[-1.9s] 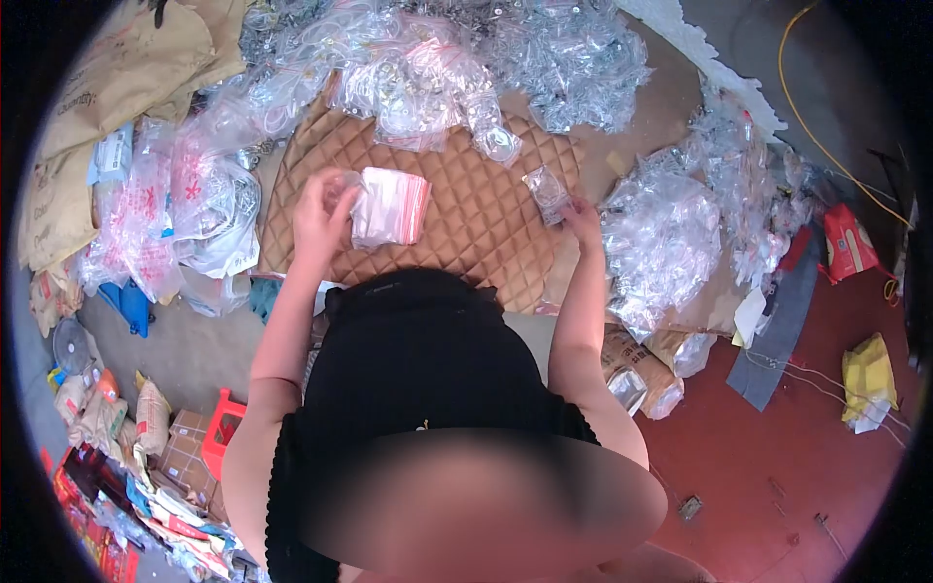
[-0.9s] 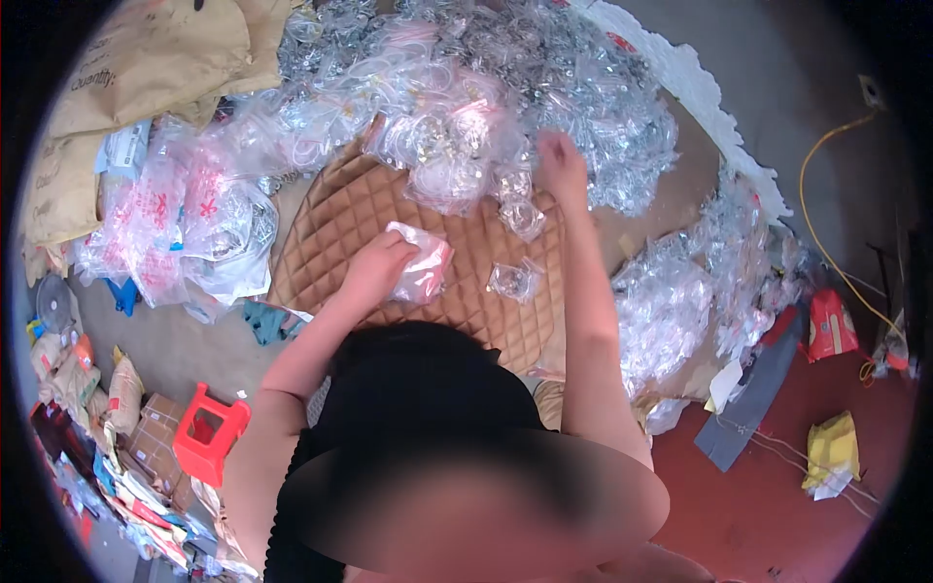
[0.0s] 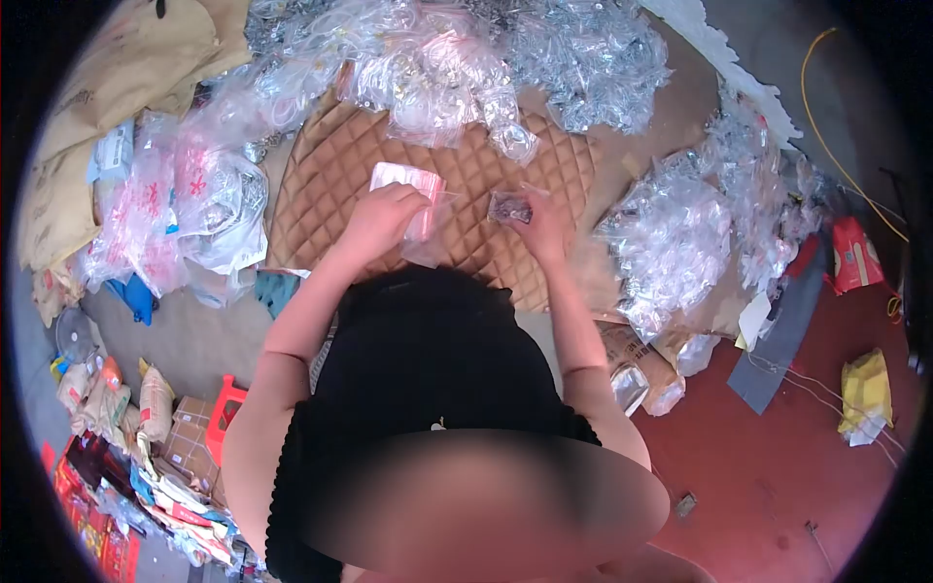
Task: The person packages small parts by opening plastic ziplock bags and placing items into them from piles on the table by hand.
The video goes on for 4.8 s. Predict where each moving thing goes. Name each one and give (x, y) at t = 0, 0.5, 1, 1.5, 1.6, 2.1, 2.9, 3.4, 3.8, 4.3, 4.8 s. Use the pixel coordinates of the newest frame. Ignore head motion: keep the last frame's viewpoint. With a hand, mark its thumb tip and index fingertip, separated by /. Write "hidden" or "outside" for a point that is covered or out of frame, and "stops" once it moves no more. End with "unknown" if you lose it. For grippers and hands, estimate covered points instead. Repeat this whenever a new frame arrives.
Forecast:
clear ziplock bag: (429, 233) (425, 233) (452, 256) (470, 264) (478, 264) (621, 271) hidden hidden hidden hidden hidden
clear ziplock bag: hidden hidden hidden hidden hidden hidden (393, 225) (389, 197) (386, 205) (376, 135) (397, 184)
small packet of metal parts: (515, 141) (515, 141) (515, 141) (515, 141) (515, 141) (515, 141) (566, 116) (556, 130) (565, 114) (516, 169) (516, 169)
left hand: (412, 214)/(424, 205) (400, 228)/(411, 216) (442, 275)/(454, 270) (451, 287)/(463, 286) (457, 280)/(468, 281) (402, 251)/(406, 208) (376, 230)/(373, 225) (379, 195)/(378, 196) (387, 198)/(377, 192) (359, 169)/(365, 151) (383, 181)/(389, 171)
right hand: (507, 223)/(520, 193) (488, 224)/(500, 198) (467, 261)/(459, 240) (511, 280)/(510, 255) (514, 294)/(507, 270) (634, 291)/(639, 282) (568, 116)/(575, 102) (560, 134)/(565, 124) (570, 115)/(576, 107) (528, 115)/(536, 111) outside

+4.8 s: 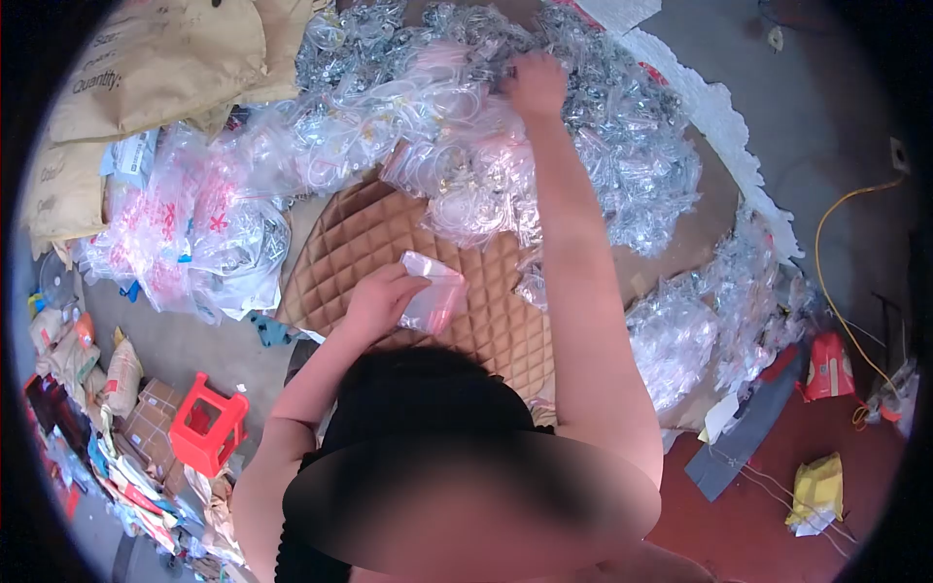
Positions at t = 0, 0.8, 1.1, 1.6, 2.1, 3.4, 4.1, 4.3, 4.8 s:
clear ziplock bag: (430, 299) (446, 335) (440, 340) (475, 349) (481, 389) (499, 320) (495, 313) (500, 312) (590, 369)
small packet of metal parts: (534, 284) (534, 282) (523, 303) (494, 353) hidden hidden hidden hidden hidden
small packet of dark parts: (510, 80) (541, 276) (525, 303) (495, 350) hidden hidden hidden hidden hidden
left hand: (417, 292)/(425, 283) (432, 332)/(440, 325) (427, 339)/(434, 332) (450, 362)/(467, 362) (458, 397)/(470, 399) (510, 318)/(515, 313) (521, 314)/(524, 311) (514, 308)/(518, 305) (437, 332)/(444, 300)
right hand: (511, 85)/(514, 60) (540, 288)/(564, 262) (519, 310)/(537, 294) (506, 342)/(499, 320) (488, 398)/(493, 381) (522, 321)/(515, 306) (494, 301)/(498, 285) (513, 303)/(519, 290) (608, 391)/(608, 382)

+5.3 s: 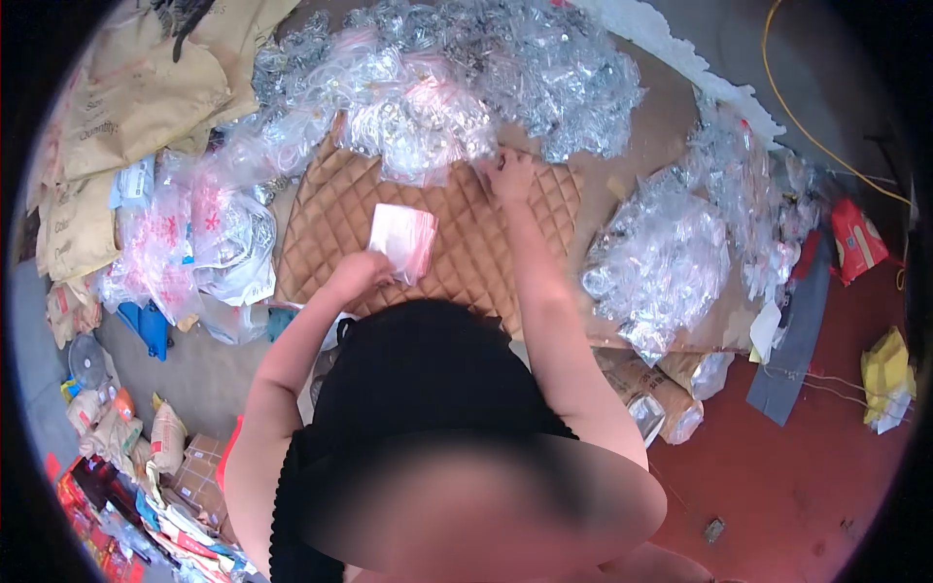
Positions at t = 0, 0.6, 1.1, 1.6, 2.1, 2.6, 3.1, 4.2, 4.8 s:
clear ziplock bag: (402, 265) (383, 226) (372, 210) (347, 160) (431, 218) (440, 253) (512, 221) hidden hidden
clear packet of parts: hidden hidden (451, 10) (527, 54) (471, 210) hidden hidden hidden hidden
clear packet of parts: hidden hidden hidden hidden hidden hidden hidden (479, 97) (530, 114)
left hand: (391, 277)/(385, 271) (372, 227)/(373, 224) (370, 200)/(358, 199) (353, 193)/(346, 156) (437, 246)/(444, 239) (443, 286)/(451, 281) (436, 232)/(442, 204) (381, 246)/(380, 240) (374, 235)/(380, 228)
right hand: (503, 155)/(516, 144) (488, 88)/(499, 77) (457, 15)/outside (523, 50)/(526, 42) (464, 218)/(460, 199) (446, 269)/(438, 257) (546, 236)/(549, 225) (487, 93)/(486, 75) (539, 116)/(539, 108)

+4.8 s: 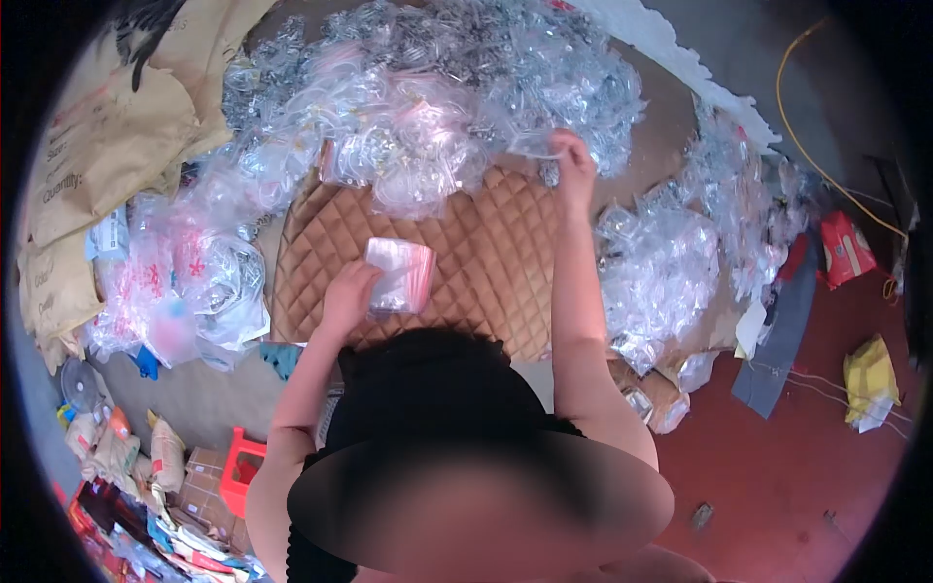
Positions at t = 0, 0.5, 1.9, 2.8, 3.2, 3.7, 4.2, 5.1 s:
clear ziplock bag: (391, 284) (391, 290) (370, 260) (456, 323) (475, 339) (470, 329) (601, 278) hidden
clear packet of parts: (535, 144) (508, 186) (593, 159) (480, 324) hidden hidden hidden hidden
left hand: (373, 280)/(378, 273) (373, 281)/(375, 277) (353, 268)/(354, 251) (450, 343)/(459, 338) (455, 354)/(466, 353) (458, 360)/(470, 358) (412, 315)/(415, 288) (381, 278)/(386, 272)
right hand: (544, 147)/(544, 139) (516, 183)/(518, 164) (582, 156)/(589, 140) (473, 325)/(458, 304) (468, 346)/(462, 328) (486, 368)/(467, 348) (622, 297)/(626, 289) (475, 180)/(486, 160)

